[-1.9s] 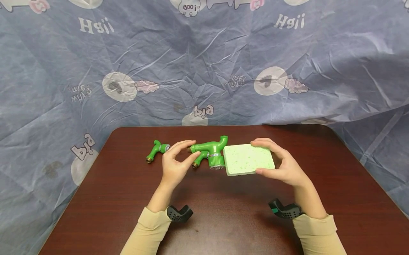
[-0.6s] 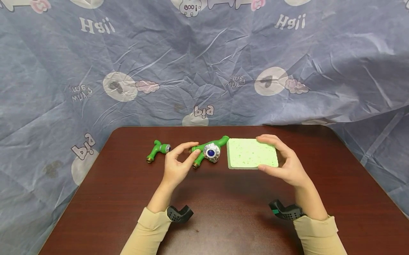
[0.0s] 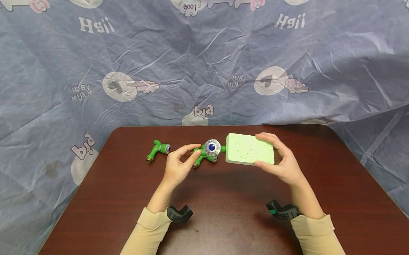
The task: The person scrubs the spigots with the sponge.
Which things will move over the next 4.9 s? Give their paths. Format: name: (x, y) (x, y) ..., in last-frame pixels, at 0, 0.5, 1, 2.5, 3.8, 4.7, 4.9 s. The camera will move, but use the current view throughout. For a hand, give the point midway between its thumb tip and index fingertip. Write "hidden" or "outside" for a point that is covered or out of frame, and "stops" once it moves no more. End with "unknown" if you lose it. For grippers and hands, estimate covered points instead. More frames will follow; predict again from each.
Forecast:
light green sponge: (250, 149) (248, 156) (238, 167) (236, 168) (234, 168) (235, 159) (232, 160)
green spigot with chrome cap: (212, 149) (211, 147) (219, 150) (220, 150) (222, 150) (220, 141) (221, 141)
left hand: (205, 150) (203, 148) (208, 151) (208, 151) (211, 156) stops
right hand: (260, 152) (259, 157) (249, 165) (246, 166) (244, 164) (245, 160) (243, 160)

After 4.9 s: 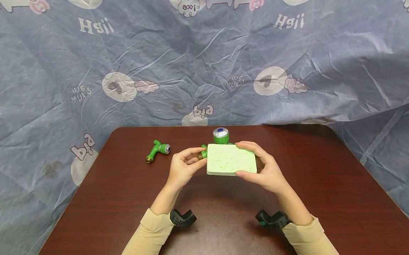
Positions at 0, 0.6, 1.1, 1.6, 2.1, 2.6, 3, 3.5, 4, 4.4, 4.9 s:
light green sponge: (231, 160) (242, 154) (242, 149) (237, 155) (232, 157) (232, 157) (235, 154) (235, 153) (239, 155) (235, 158) (234, 158)
green spigot with chrome cap: (220, 141) (215, 147) (215, 154) (212, 155) (224, 140) (223, 139) (208, 154) (208, 156) (212, 147) stops
right hand: (242, 160) (252, 156) (253, 153) (249, 157) (244, 159) (243, 159) (245, 157) (245, 156) (250, 156) (244, 161) (244, 162)

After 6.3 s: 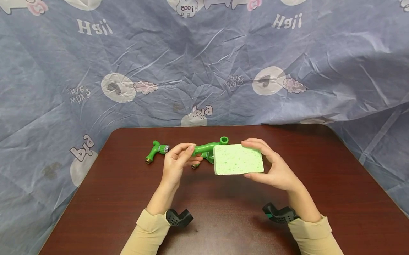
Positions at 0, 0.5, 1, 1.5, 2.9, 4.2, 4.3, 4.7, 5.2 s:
light green sponge: (238, 159) (234, 163) (233, 163) (233, 163) (242, 159) (234, 158) (238, 155) (247, 148) (248, 147)
green spigot with chrome cap: (210, 148) (224, 147) (231, 145) (223, 147) (214, 152) (208, 153) (210, 152) (204, 141) (190, 133)
left hand: (199, 147) (207, 151) (209, 152) (207, 151) (207, 151) (209, 152) (207, 151) (193, 144) (182, 140)
right hand: (249, 160) (244, 164) (244, 165) (244, 164) (251, 162) (245, 161) (248, 159) (259, 151) (259, 151)

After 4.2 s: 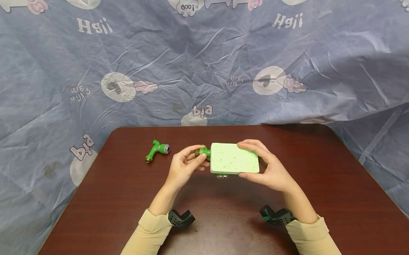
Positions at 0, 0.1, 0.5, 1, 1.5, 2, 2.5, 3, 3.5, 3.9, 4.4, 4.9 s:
light green sponge: (235, 158) (238, 155) (248, 148) (248, 147) (250, 146) (250, 146) stops
green spigot with chrome cap: (208, 153) (210, 152) (203, 141) (188, 133) (181, 133) (182, 143) (181, 147) (179, 150) stops
left hand: (209, 152) (207, 151) (193, 144) (182, 140) (178, 140) (179, 149) (178, 153) (178, 155) (170, 152) (155, 150) (154, 155) (152, 150)
right hand: (245, 161) (248, 159) (259, 151) (259, 150) (261, 150) (261, 149) (260, 149) stops

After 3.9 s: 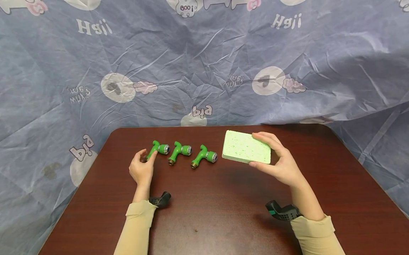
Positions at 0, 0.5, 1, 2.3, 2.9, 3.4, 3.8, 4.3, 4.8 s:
light green sponge: (247, 147) (247, 147) (246, 147) (239, 154) (235, 156) (235, 159) (236, 164) (248, 154) (249, 161)
green spigot with chrome cap: (155, 149) (156, 149) (156, 143) (210, 151) (208, 152) (207, 155) (207, 154) (213, 151) (212, 150)
left hand: (155, 151) (154, 156) (151, 151) (201, 151) (204, 153) (210, 156) (207, 155) (201, 151) (200, 150)

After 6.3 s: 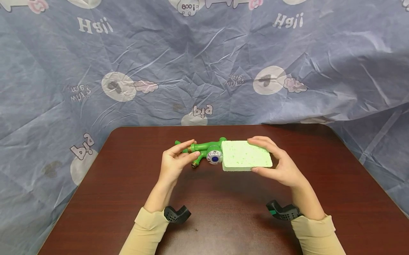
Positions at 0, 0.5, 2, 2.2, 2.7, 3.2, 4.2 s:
light green sponge: (247, 156) (249, 154) (245, 151) (243, 155) (240, 157) (231, 162) (227, 163)
left hand: (200, 148) (202, 150) (208, 153) (206, 152) (205, 151) (207, 152) (204, 150)
right hand: (256, 157) (259, 156) (256, 155) (255, 158) (252, 161) (241, 165) (238, 166)

